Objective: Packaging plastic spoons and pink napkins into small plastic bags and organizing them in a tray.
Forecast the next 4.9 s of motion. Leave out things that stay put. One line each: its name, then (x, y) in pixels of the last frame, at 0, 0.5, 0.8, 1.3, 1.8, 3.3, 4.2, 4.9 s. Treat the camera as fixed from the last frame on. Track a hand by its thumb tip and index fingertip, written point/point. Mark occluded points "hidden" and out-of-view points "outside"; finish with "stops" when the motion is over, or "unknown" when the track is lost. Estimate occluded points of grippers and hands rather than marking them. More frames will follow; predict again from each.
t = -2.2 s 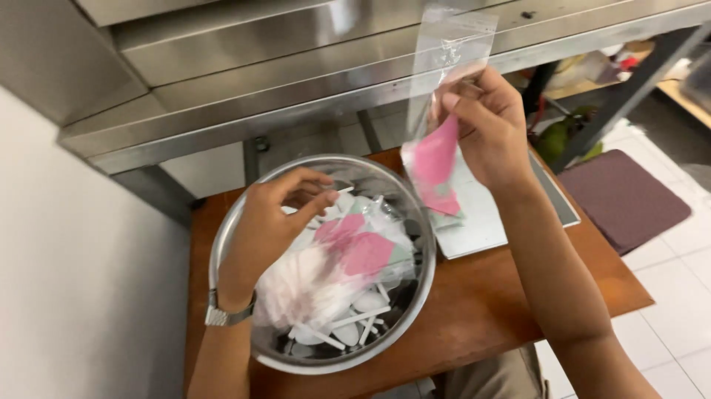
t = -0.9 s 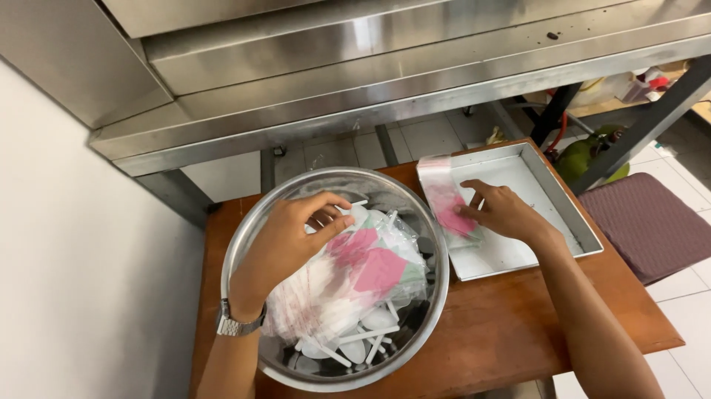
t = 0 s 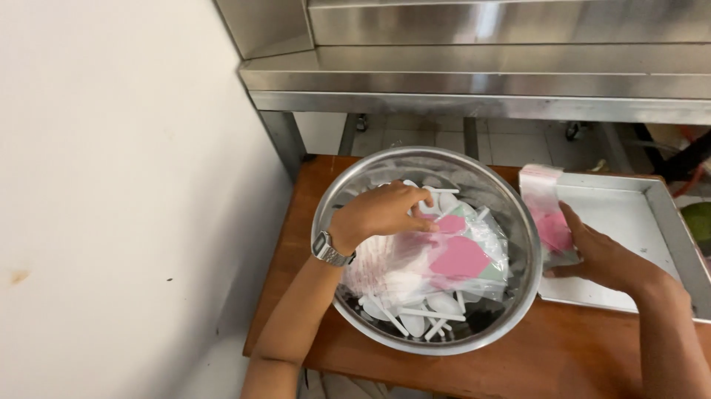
clear plastic bag with pink napkin: hidden hidden hidden (438, 234) (463, 219) (493, 167) (569, 214) (554, 199)
left hand: (438, 228)/(428, 213) (429, 218)/(416, 202) (426, 219)/(415, 198) (432, 201)/(425, 184) (435, 164)/(434, 145) (460, 176)/(457, 149) (452, 172)/(449, 151) (451, 178)/(448, 154)
right hand: (545, 274)/(565, 198) (539, 270)/(560, 194) (566, 244)/(588, 178) (467, 272)/(450, 220) (472, 232)/(486, 226) (467, 172)/(464, 180) (567, 215)/(566, 213) (575, 210)/(585, 208)

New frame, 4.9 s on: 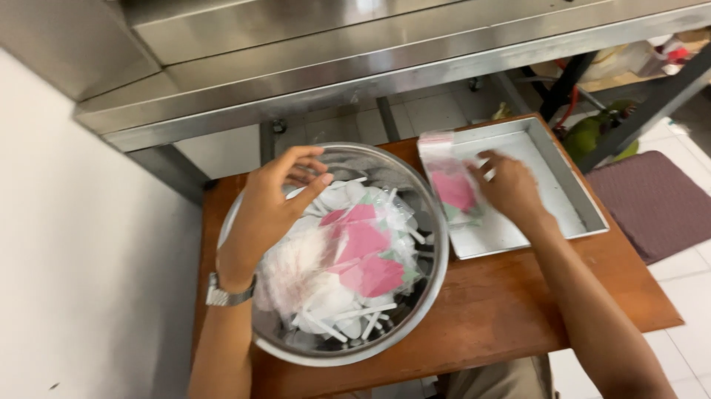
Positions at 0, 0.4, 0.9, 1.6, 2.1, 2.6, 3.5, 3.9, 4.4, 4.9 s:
clear plastic bag with pink napkin: hidden hidden (326, 229) (304, 198) (290, 198) (324, 174) (472, 202) (373, 191) (453, 150) (453, 176)
left hand: (329, 179)/(322, 153) (332, 199)/(327, 176) (326, 197)/(323, 182) (287, 159)/(295, 138) (278, 160)/(283, 147) (302, 155)/(298, 135) (353, 198)/(351, 155) (343, 206)/(337, 194) (355, 213)/(354, 193) (350, 213)/(348, 198)
right hand: (471, 166)/(480, 161) (370, 212)/(378, 221) (358, 220)/(359, 207) (350, 198)/(329, 161) (341, 210)/(341, 210) (350, 169)/(352, 173) (483, 193)/(471, 189) (428, 163)/(387, 153) (472, 126)/(469, 106) (478, 166)/(464, 156)

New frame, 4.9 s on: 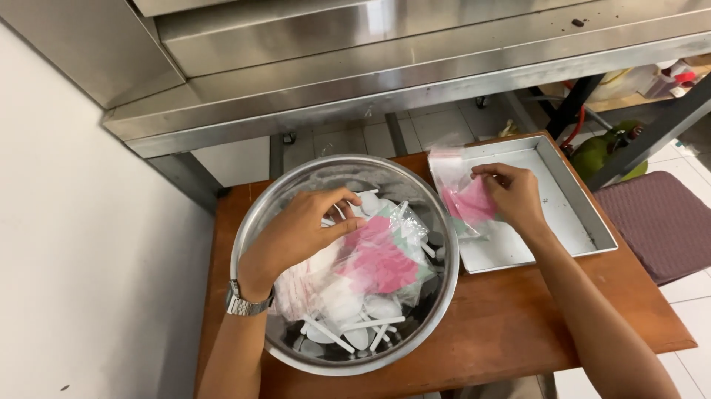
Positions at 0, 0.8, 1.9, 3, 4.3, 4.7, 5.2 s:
clear plastic bag with pink napkin: (463, 192) (457, 197) (439, 197) (439, 197) (439, 197) hidden hidden
clear plastic bag with pink napkin: hidden hidden (340, 249) (301, 197) (334, 196) (468, 183) (458, 197)
left hand: (362, 225)/(361, 210) (360, 229)/(357, 214) (332, 236)/(326, 224) (317, 169)/(310, 135) (337, 183)/(352, 166) (347, 188)/(347, 168) (358, 221)/(360, 216)
right hand: (487, 182)/(473, 173) (471, 187)/(471, 172) (383, 280)/(369, 240) (355, 196)/(349, 182) (357, 181)/(354, 170) (474, 164)/(475, 158) (466, 188)/(472, 174)

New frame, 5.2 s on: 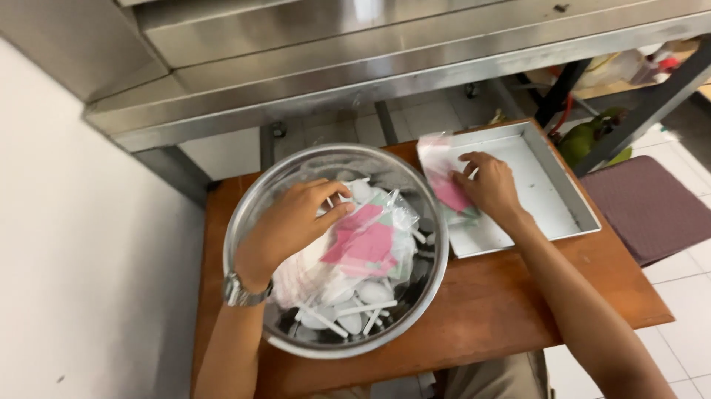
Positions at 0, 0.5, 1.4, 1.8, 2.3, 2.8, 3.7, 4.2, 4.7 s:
clear plastic bag with pink napkin: (447, 183) (439, 199) (439, 199) (439, 199) (439, 199) (439, 199) hidden hidden hidden
clear plastic bag with pink napkin: hidden (357, 231) (336, 202) (327, 147) (317, 160) (313, 170) (450, 170) (441, 177) (439, 177)
left hand: (348, 207)/(350, 203) (366, 242)/(349, 225) (347, 196)/(347, 182) (292, 179)/(291, 177) (275, 151)/(283, 147) (286, 158)/(286, 158) (315, 158)/(320, 153) (314, 158)/(317, 155) (315, 159)/(318, 158)
right hand: (455, 175)/(460, 161) (459, 160)/(465, 149) (390, 193)/(373, 130) (379, 130)/(380, 119) (352, 174)/(346, 169) (340, 176)/(333, 171) (459, 153)/(460, 152) (441, 186)/(462, 153) (436, 198)/(453, 153)

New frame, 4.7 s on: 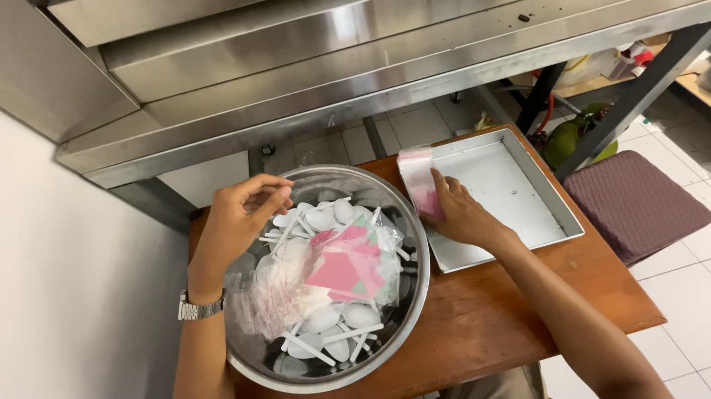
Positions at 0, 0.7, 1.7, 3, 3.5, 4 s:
clear plastic bag with pink napkin: (422, 194) (418, 209) (418, 209) (418, 209) hidden hidden
clear plastic bag with pink napkin: hidden hidden (302, 182) (401, 123) (429, 189) (427, 193)
left hand: (289, 192)/(293, 189) (298, 207)/(299, 198) (266, 199)/(283, 169) (274, 180)/(267, 156) (287, 183)/(286, 168) (296, 194)/(298, 184)
right hand: (421, 216)/(434, 169) (430, 167)/(421, 176) (328, 201)/(297, 164) (417, 125)/(413, 115) (445, 177)/(442, 165) (436, 181)/(442, 164)

